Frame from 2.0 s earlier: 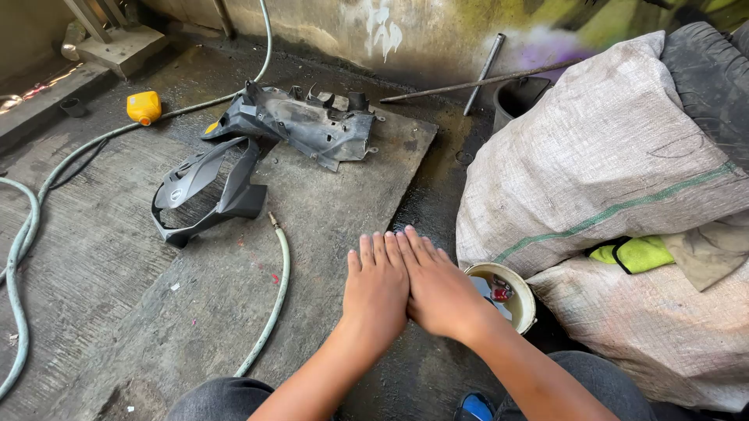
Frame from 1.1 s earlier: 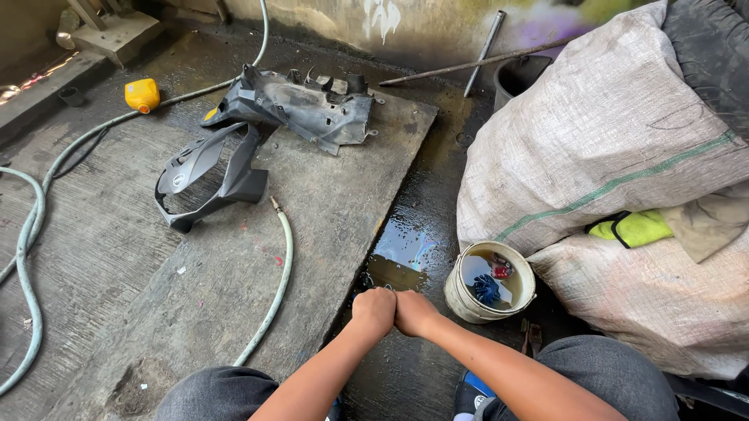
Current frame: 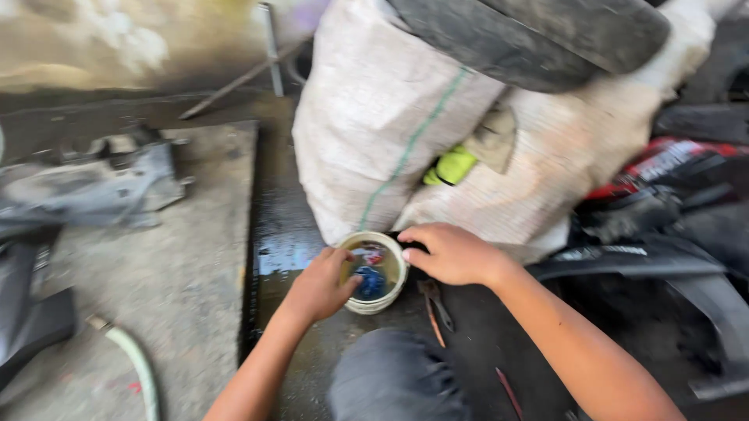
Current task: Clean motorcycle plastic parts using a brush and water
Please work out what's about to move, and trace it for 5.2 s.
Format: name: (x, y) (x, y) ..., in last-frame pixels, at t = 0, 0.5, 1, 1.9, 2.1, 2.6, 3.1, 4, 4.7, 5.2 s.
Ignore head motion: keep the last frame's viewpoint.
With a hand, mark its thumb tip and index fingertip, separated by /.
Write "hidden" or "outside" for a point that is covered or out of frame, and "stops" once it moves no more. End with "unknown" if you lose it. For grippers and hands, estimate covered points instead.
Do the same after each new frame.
small curved black plastic motorcycle cover: (626, 214) (626, 214) (626, 214) (603, 204) (601, 191) (443, 190) (183, 379) (185, 415) outside outside
left hand: (356, 281)/(350, 262) (434, 242)/(431, 231) (521, 251)/(519, 233) (501, 236)/(493, 224) (474, 231)/(470, 217) (241, 315)/(238, 293) (159, 390)/(178, 389) outside outside outside
right hand: (407, 252)/(404, 242) (533, 271)/(522, 265) (599, 234)/(606, 224) (601, 189)/(614, 193) (597, 172)/(611, 173) (496, 130)/(510, 130) (268, 307)/(277, 303) (312, 345)/(315, 324) (296, 352)/(281, 316) (240, 384)/(230, 369)

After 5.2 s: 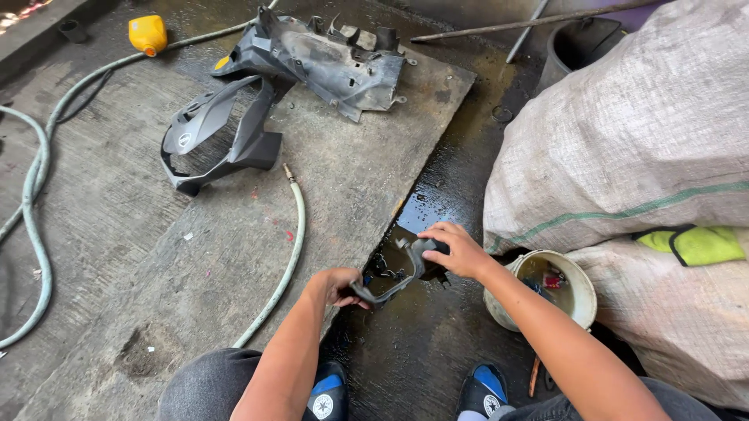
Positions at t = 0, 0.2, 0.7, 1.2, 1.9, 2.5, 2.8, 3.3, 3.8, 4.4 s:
small curved black plastic motorcycle cover: (393, 278) (398, 265) (388, 241) (389, 232) stops
pale green hose with brass nozzle: (297, 246) (297, 246) (297, 246) (310, 229) (385, 261) (503, 289) (481, 306) (479, 294) (471, 292) (468, 293)
left hand: (360, 288)/(367, 299) (340, 240)/(349, 271) (310, 256)/(295, 249) (310, 249)/(301, 240) (380, 273)/(378, 264) (427, 242)/(434, 235) (428, 246)/(437, 240) (426, 246)/(434, 243) (427, 241)/(433, 240) (425, 239)/(431, 238)
right hand: (422, 256)/(419, 237) (424, 236)/(421, 229) (420, 227)/(424, 233) (422, 214)/(424, 227) (413, 207)/(420, 199) (483, 245)/(475, 216) (458, 277)/(449, 259) (459, 272)/(450, 272) (455, 267)/(449, 256) (452, 268)/(445, 258)

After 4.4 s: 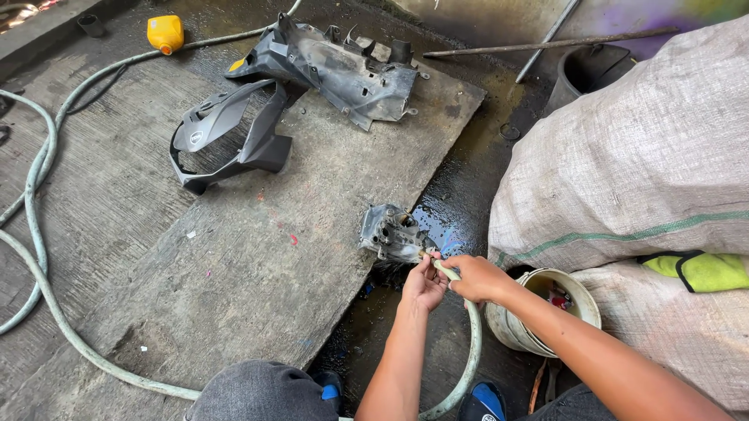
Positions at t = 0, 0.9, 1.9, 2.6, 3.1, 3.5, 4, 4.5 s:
small curved black plastic motorcycle cover: (394, 235) (394, 235) (394, 235) (402, 241) (403, 243) (406, 230) (427, 232) (463, 204)
pale green hose with brass nozzle: (472, 308) (453, 294) (449, 294) (491, 310) (491, 311) (488, 313) (489, 302) (498, 296)
left hand: (425, 253)/(431, 252) (388, 264)/(384, 262) (382, 259)/(379, 258) (384, 258)/(384, 259) (381, 256)/(386, 259) (407, 245)/(403, 247) (416, 240)/(415, 234) (430, 256)/(424, 255)
right hand: (453, 283)/(447, 272) (435, 270)/(421, 251) (431, 266)/(418, 246) (474, 286)/(469, 271) (473, 290)/(471, 272) (472, 289)/(467, 272) (476, 281)/(472, 260) (488, 270)/(486, 250)

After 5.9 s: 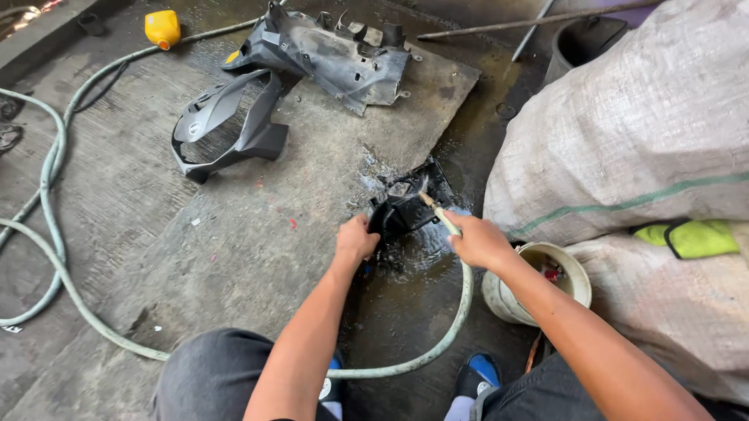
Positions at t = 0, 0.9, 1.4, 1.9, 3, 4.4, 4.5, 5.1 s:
small curved black plastic motorcycle cover: (406, 207) (387, 218) (391, 213) (377, 202) (401, 248) (427, 265) stops
pale green hose with brass nozzle: (466, 267) (462, 285) (450, 282) (452, 293) (470, 296) (471, 294) (471, 293) (449, 230)
left hand: (373, 237)/(368, 233) (357, 236)/(353, 232) (368, 235)/(363, 232) (367, 230)/(357, 226) (386, 278)/(391, 266) (427, 224)/(434, 232) (424, 221)/(432, 227) (450, 263)/(449, 252)
right hand: (452, 239)/(444, 216) (447, 261)/(438, 239) (434, 252)/(421, 227) (429, 271)/(414, 251) (452, 272)/(444, 255) (454, 265)/(449, 243) (454, 262)/(447, 240) (473, 215)/(483, 187)

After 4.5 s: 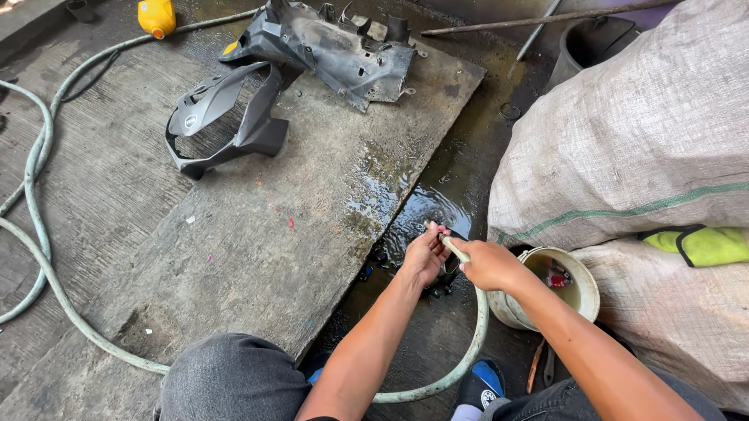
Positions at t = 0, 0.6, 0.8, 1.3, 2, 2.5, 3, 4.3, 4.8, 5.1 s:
small curved black plastic motorcycle cover: (446, 269) (446, 269) (446, 269) (446, 269) (446, 269) (446, 269) (422, 240) (367, 230) (370, 173) (370, 182)
pale green hose with brass nozzle: (481, 296) (459, 231) (380, 226) (289, 240) (291, 246) stops
left hand: (433, 222)/(441, 228) (460, 265)/(458, 253) (385, 244)/(381, 234) (295, 250)/(289, 250) (327, 191)/(315, 175) (365, 246)/(367, 239) (376, 267)/(375, 269) (318, 219)/(320, 215) (316, 180)/(317, 182) (318, 188)/(319, 193)
right hand: (465, 265)/(457, 242) (484, 217)/(495, 188) (495, 223)/(508, 194) (512, 224)/(521, 201) (525, 214)/(522, 204) (536, 203)/(533, 184) (481, 199)/(481, 182) (415, 303)/(413, 295) unknown

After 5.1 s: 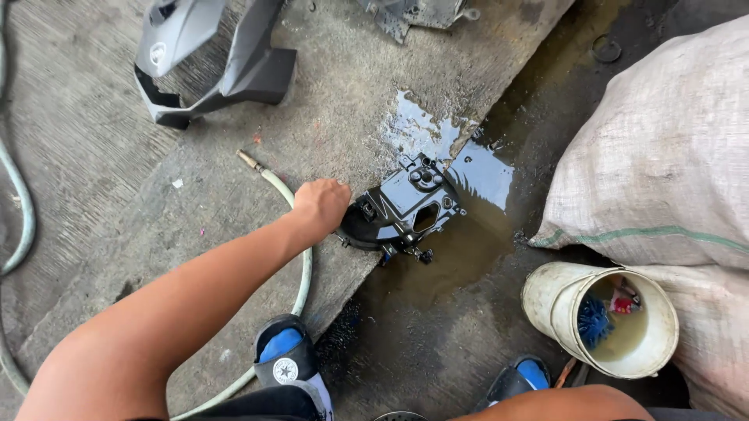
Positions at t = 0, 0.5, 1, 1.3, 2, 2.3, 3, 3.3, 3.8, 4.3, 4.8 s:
small curved black plastic motorcycle cover: (400, 207) (395, 249) (399, 251) (389, 220) (390, 212) stops
wet purplish washing cloth: hidden hidden hidden hidden hidden hidden (601, 349) (608, 351) (623, 327) (621, 332) (581, 308)
left hand: (335, 199)/(336, 203) (343, 236)/(344, 240) (340, 235)/(346, 236) (341, 229)/(343, 225) (342, 241)/(336, 205) (362, 236)/(362, 201) (356, 230)/(356, 202) (346, 229)/(343, 208) (364, 247)/(351, 203) (363, 249)/(352, 203) (366, 243)/(354, 205)

